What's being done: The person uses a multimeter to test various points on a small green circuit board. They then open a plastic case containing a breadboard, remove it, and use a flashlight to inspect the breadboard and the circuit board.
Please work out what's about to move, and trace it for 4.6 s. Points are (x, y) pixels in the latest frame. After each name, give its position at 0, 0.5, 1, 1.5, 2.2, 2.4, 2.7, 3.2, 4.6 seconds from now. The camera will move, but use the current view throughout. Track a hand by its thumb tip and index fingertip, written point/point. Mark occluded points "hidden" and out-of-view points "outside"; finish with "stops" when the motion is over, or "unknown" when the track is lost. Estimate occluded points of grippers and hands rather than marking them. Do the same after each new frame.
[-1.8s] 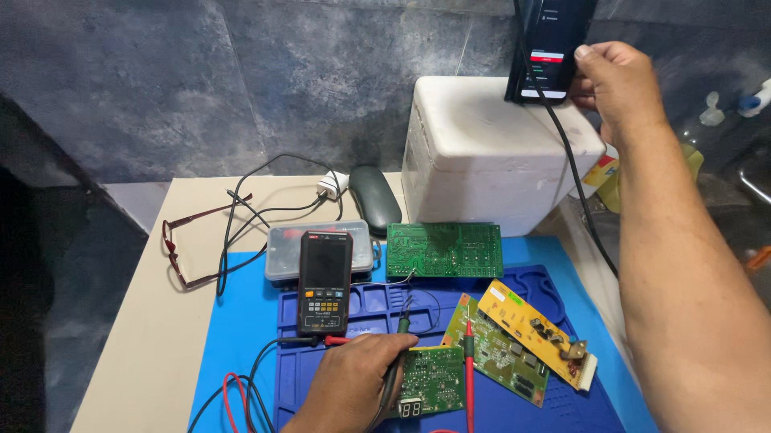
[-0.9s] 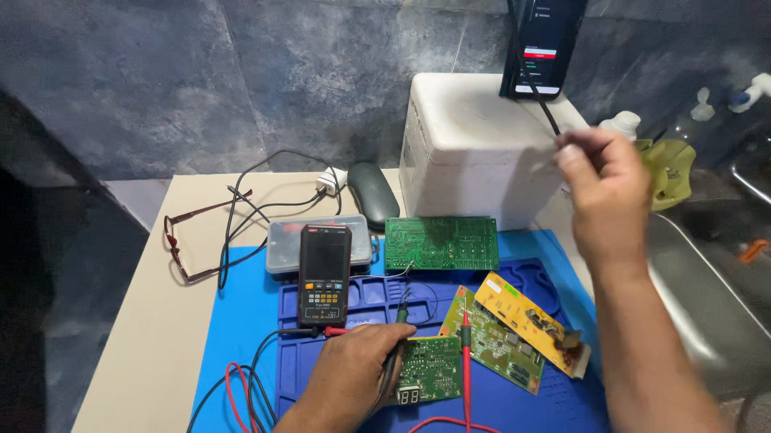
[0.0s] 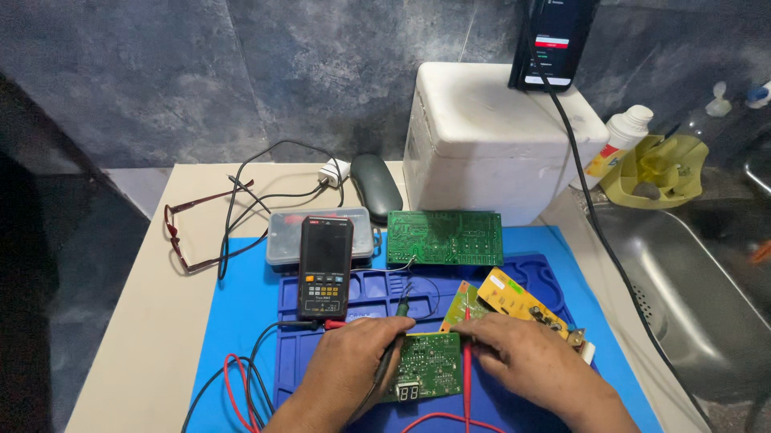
red test probe: (467, 355) (466, 353) (527, 339) (500, 361) (494, 354) stops
black test probe: (392, 344) (391, 346) (374, 338) (366, 336) (374, 346) (375, 344) stops
left hand: (400, 343)/(413, 323) (403, 341)/(414, 323) (403, 329)/(403, 306) (404, 338)/(401, 339) (402, 346)/(407, 344) (402, 343)/(406, 340) stops
right hand: (477, 356)/(451, 326) (477, 339)/(470, 331) (492, 331)/(489, 331) (460, 357)/(456, 354) (456, 349)/(451, 341) (456, 351)/(449, 342) (455, 349)/(448, 342) (457, 350)/(450, 343) (451, 348)/(444, 340)

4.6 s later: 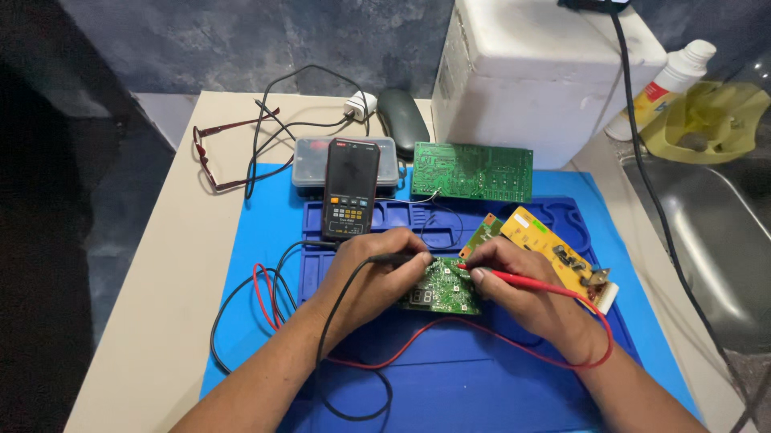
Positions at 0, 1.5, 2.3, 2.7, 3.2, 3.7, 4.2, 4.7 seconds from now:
red test probe: (516, 279) (518, 280) (525, 276) (522, 276) (523, 276) (526, 275) (526, 277) (481, 284)
black test probe: (393, 259) (392, 255) (398, 262) (403, 266) (411, 276) (419, 282) (422, 296) (441, 285)
left hand: (430, 259)/(426, 257) (422, 264)/(422, 264) (429, 266)/(432, 264) (436, 264)/(443, 257) (443, 275)/(448, 258) (443, 281)/(448, 259) (448, 285)/(460, 266) (447, 336)/(466, 276)
right hand: (473, 272)/(466, 266) (474, 280)/(466, 275) (482, 274)/(476, 261) (481, 275)/(475, 261) (479, 275)/(471, 260) (478, 271)/(470, 255) (475, 273)/(464, 261) (490, 278)/(469, 256)

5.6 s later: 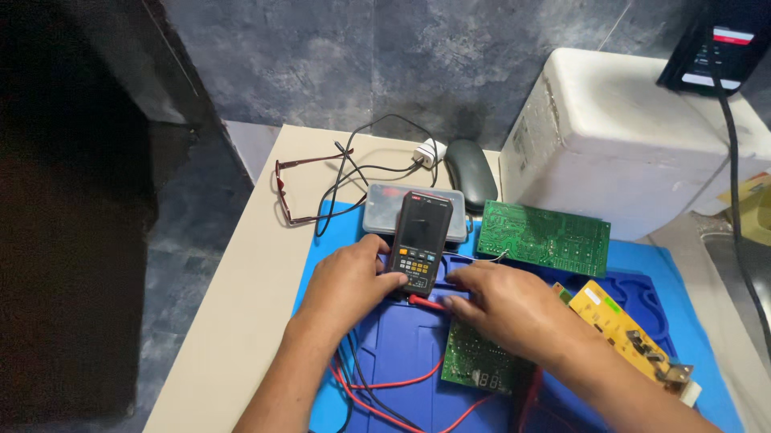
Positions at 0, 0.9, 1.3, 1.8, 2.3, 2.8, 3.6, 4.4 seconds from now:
black and red multimeter: (419, 244) (459, 231) (499, 203) (476, 220) (431, 261) (411, 312) stops
left hand: (402, 280)/(388, 255) (452, 298)/(440, 301) (436, 323)/(417, 317) (460, 282)/(453, 293) (407, 256)/(407, 257) (410, 290)/(398, 268) (383, 238)/(360, 216) (386, 240)/(373, 215)
right hand: (448, 305)/(446, 291) (441, 252)/(450, 224) (479, 223)/(486, 199) (452, 235)/(465, 212) (410, 284)/(415, 249) (446, 237)/(450, 214) (419, 222)/(421, 212) (455, 195)/(454, 189)

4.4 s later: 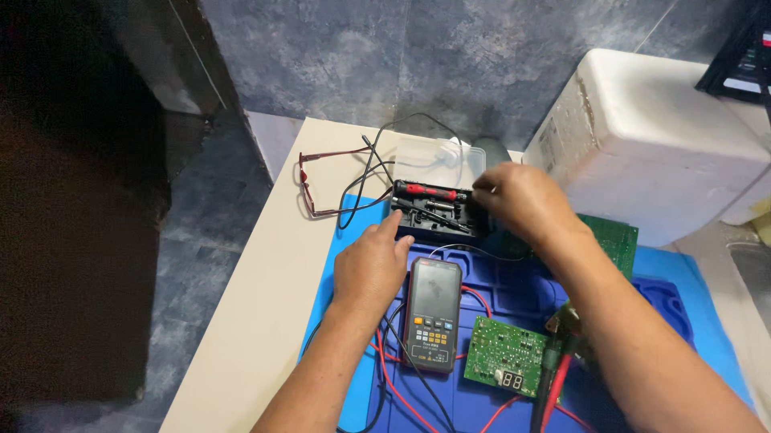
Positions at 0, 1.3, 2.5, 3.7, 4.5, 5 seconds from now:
red and black screwdriver: (431, 191) (430, 152) (358, 208) (373, 213) (366, 212) (383, 218)
left hand: (408, 238)/(396, 213) (413, 227)/(392, 207) (372, 206)/(375, 214) (387, 216)/(382, 212) (375, 216)/(371, 219) (400, 230)/(384, 219)
right hand: (478, 196)/(477, 189) (486, 152)/(475, 162) (410, 192)/(413, 189) (467, 169)/(469, 160) (452, 168)/(470, 153) (442, 235)/(448, 223)

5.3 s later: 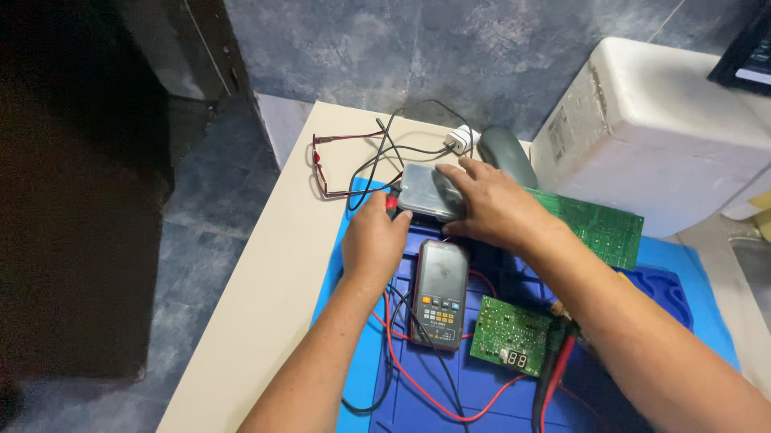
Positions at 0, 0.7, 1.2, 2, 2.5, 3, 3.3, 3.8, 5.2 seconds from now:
plastic bit case with clear lid: (446, 196) (465, 200) (459, 199) (451, 192) (457, 196) (457, 197) (458, 197) stops
red and black screwdriver: (392, 203) (391, 195) (384, 200) (391, 200) (399, 207) (409, 211) (402, 207) (399, 200) (589, 276)
red-framed eyeglasses: (317, 162) (317, 162) (317, 162) (332, 139) (350, 117) (382, 102) (377, 123) stops
left hand: (407, 214)/(393, 208) (440, 204)/(412, 166) (405, 191)/(402, 214) (410, 202)/(409, 205) (413, 215)/(409, 226) (420, 217)/(412, 211) (414, 214)/(405, 214) (414, 200)/(406, 209) unknown
right hand: (448, 232)/(439, 171) (482, 189)/(451, 186) (452, 174)/(442, 169) (448, 212)/(446, 182) (459, 217)/(454, 198) (460, 219)/(454, 201) (477, 172)/(466, 148) (487, 138)/(490, 124) (571, 297)/(557, 286)

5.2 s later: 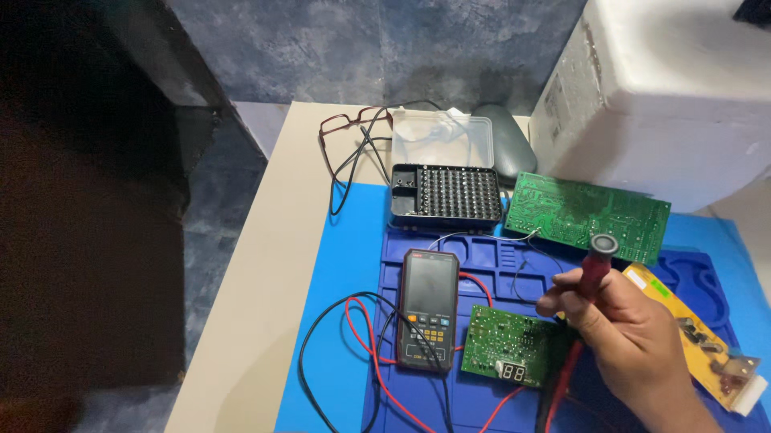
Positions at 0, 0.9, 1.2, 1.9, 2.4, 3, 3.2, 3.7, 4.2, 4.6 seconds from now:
red and black screwdriver: (593, 272) (602, 278) (598, 285) (600, 289) (606, 285) (606, 284) (601, 284) stops

